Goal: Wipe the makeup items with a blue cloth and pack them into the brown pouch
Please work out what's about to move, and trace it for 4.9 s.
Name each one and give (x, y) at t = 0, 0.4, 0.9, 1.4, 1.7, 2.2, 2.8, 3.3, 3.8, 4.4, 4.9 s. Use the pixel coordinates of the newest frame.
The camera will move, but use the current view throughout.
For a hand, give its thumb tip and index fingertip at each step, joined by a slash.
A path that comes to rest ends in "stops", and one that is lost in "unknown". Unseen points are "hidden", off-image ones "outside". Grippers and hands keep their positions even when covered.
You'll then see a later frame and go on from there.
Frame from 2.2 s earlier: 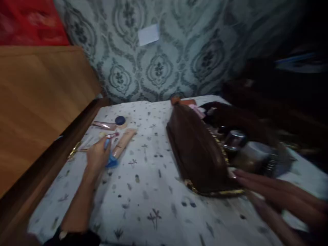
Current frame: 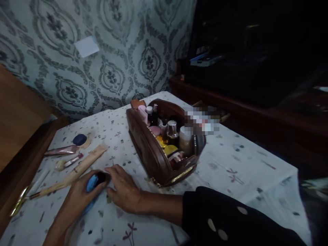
blue cloth: (92, 186) (95, 188) (103, 182) (101, 187) (100, 190) (104, 182) (101, 182) (100, 180) (95, 194) (100, 187) (102, 200)
small jar with black lid: (101, 178) (105, 182) (106, 184) (107, 185) (108, 175) (112, 174) (111, 175) (109, 171) (102, 182) (103, 177) (105, 175)
left hand: (105, 180)/(103, 173) (95, 184)/(95, 170) (109, 179)/(105, 178) unknown
right hand: (108, 190)/(102, 175) (104, 192)/(105, 179) (110, 191)/(107, 178) (103, 194)/(104, 177) (105, 185)/(106, 173) (107, 181)/(110, 174) (108, 183)/(109, 171) (103, 177)/(105, 164) (98, 176)/(100, 179) (99, 183)/(104, 173) (101, 184)/(103, 170)

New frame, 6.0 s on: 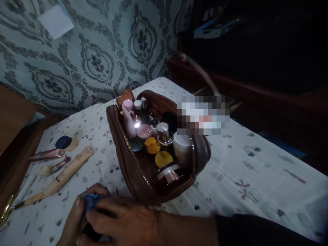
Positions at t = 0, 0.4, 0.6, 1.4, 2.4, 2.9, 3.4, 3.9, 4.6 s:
blue cloth: (91, 202) (91, 223) (93, 232) (77, 191) (73, 156) (86, 143) (87, 156) (98, 161) (83, 200)
small jar with black lid: (91, 226) (92, 218) (82, 225) (46, 220) (36, 228) (10, 216) stops
beige bottle with navy cap: (67, 143) (67, 143) (67, 143) (67, 143) (78, 137) (92, 140) (99, 145) (102, 157) (97, 167)
left hand: (82, 194)/(104, 198) (78, 205)/(108, 186) (85, 192)/(107, 184) (70, 167)/(76, 156) (81, 141)/(75, 129) (90, 149)/(94, 131) (95, 140)/(97, 139) (96, 153)/(101, 150) (85, 196)/(85, 188)
right hand: (89, 245)/(78, 242) (93, 229)/(82, 222) (96, 222)/(83, 214) (94, 190)/(85, 179) (94, 193)/(86, 180) (95, 188)/(88, 176) (100, 175)/(103, 153) (97, 175)/(101, 149) (95, 178)/(99, 161)

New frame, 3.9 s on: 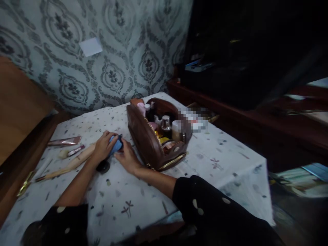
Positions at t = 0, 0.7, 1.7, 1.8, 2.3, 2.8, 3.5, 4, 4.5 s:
blue cloth: (116, 144) (103, 171) (99, 156) (97, 157) (93, 162) (97, 163) (97, 164) (100, 166) (102, 164)
beige bottle with navy cap: (118, 143) (113, 150) (110, 159) (107, 164) (103, 161) (107, 155) (108, 157) (112, 159) (112, 158)
left hand: (117, 136)/(118, 137) (105, 168)/(104, 163) (104, 149)/(110, 151) (103, 150)/(108, 150) (87, 147)/(106, 146) (105, 160)/(108, 148) (105, 160)/(107, 149) (112, 167)/(110, 151) (114, 165)/(111, 150)
right hand: (114, 155)/(117, 137) (113, 156)/(116, 145) (111, 165)/(107, 153) (111, 169)/(104, 158) (103, 167)/(108, 153) (109, 158)/(111, 148) (112, 150)/(116, 154) (112, 147)/(116, 157) (112, 149)/(116, 155)

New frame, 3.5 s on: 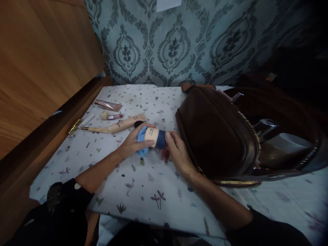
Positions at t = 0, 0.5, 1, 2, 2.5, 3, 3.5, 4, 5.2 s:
blue cloth: (142, 139) (145, 143) (146, 142) (150, 142) (141, 136) (154, 143) (146, 140) (149, 137) (212, 147)
beige bottle with navy cap: (155, 138) (159, 142) (159, 141) (163, 146) (157, 140) (159, 150) (155, 143) (161, 135) outside
left hand: (154, 140)/(154, 129) (159, 151)/(159, 133) (161, 150)/(160, 132) (161, 155)/(160, 133) (146, 128)/(147, 129) (161, 144)/(162, 135) (151, 130)/(155, 132) (164, 150)/(152, 124) (254, 100)/(232, 117)
right hand: (164, 133)/(161, 138) (165, 130)/(160, 141) (164, 132)/(162, 139) (161, 131)/(158, 141) (157, 141)/(158, 135) (150, 152)/(151, 144) (148, 150)/(153, 138) (162, 135)/(156, 133) unknown

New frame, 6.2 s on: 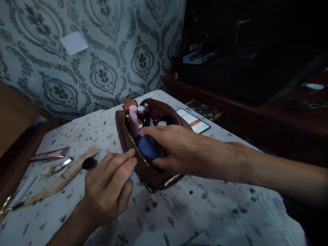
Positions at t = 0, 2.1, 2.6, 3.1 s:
blue cloth: (132, 174) (119, 173) (123, 172) (123, 174)
left hand: (125, 171)/(138, 160) (126, 173)/(139, 161) (125, 176)/(141, 161) (124, 178)/(139, 164)

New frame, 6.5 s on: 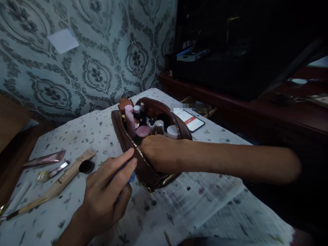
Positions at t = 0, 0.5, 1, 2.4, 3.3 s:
blue cloth: (131, 177) (128, 176) (131, 177) (131, 177) (119, 199)
left hand: (123, 176)/(137, 163) (122, 176)/(136, 163) (123, 174)/(137, 162) (123, 175)/(137, 162) (120, 201)/(129, 193)

